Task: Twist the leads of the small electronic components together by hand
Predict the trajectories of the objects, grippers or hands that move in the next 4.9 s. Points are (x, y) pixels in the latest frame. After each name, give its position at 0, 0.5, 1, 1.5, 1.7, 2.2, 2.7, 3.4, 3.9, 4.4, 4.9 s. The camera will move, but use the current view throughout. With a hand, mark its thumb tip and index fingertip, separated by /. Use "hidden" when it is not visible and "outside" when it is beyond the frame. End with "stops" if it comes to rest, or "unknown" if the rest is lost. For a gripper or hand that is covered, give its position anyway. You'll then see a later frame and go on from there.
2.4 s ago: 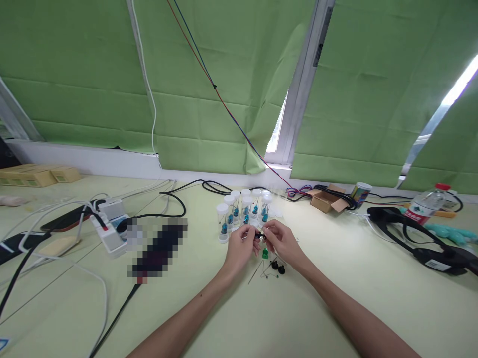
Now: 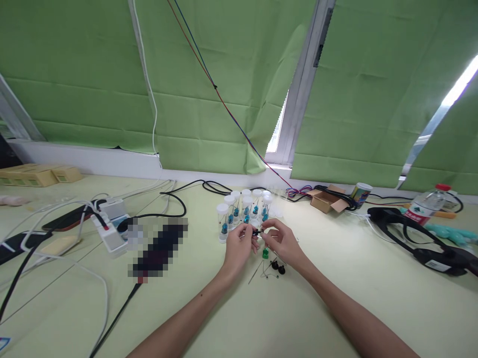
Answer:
right hand: (263, 234)/(263, 228) (264, 231)/(264, 232) (265, 228)/(264, 235) (261, 235)/(261, 233) (261, 235)/(262, 236) (263, 230)/(267, 246) (264, 228)/(267, 249) (262, 235)/(262, 231) stops

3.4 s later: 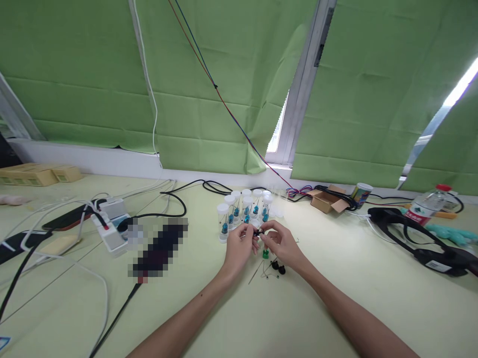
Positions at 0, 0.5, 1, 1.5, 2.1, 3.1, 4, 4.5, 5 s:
right hand: (262, 235)/(262, 231) (263, 234)/(263, 232) (265, 229)/(263, 235) (261, 235)/(262, 233) (263, 230)/(268, 245) (262, 233)/(264, 245) (262, 234)/(263, 231) (263, 233)/(263, 233) (263, 231)/(264, 237)

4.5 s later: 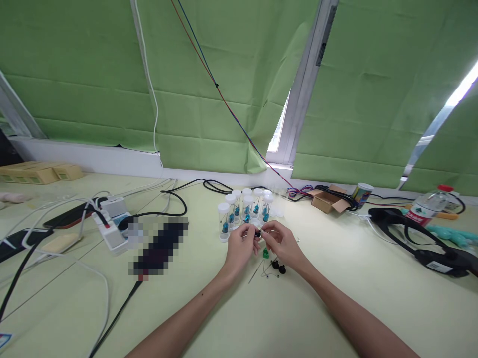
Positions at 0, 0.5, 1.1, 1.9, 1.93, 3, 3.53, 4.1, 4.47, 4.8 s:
right hand: (263, 233)/(264, 233) (264, 231)/(264, 236) (264, 230)/(262, 237) (263, 232)/(266, 246) (263, 232)/(267, 247) (262, 234)/(263, 233) (263, 231)/(264, 238) (265, 228)/(268, 246) (263, 233)/(263, 231) (263, 233)/(264, 233)

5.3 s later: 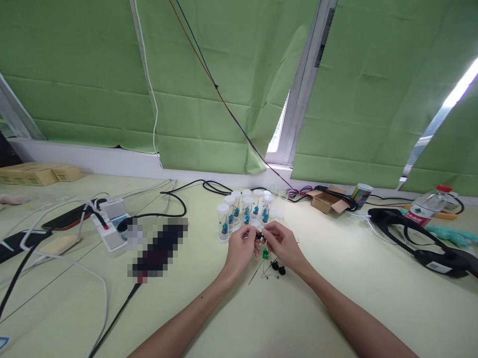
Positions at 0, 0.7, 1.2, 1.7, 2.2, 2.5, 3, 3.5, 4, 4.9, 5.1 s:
right hand: (264, 232)/(265, 235) (262, 236)/(262, 233) (262, 235)/(263, 239) (264, 231)/(269, 247) (265, 229)/(268, 248) (263, 233)/(263, 233) (263, 235)/(263, 233) (263, 233)/(264, 234) (265, 230)/(264, 236) (263, 232)/(265, 242) (264, 231)/(268, 245)

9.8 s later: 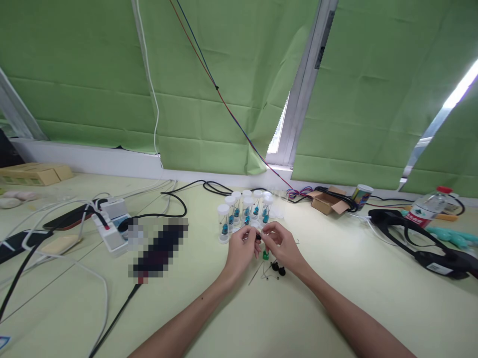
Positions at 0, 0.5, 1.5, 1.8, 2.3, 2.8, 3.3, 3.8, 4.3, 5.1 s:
right hand: (263, 234)/(264, 234) (265, 231)/(266, 237) (261, 236)/(263, 242) (262, 233)/(266, 247) (264, 230)/(269, 251) (262, 234)/(262, 242) (262, 236)/(265, 235) (264, 232)/(265, 237) (261, 236)/(262, 240) (261, 233)/(264, 244)

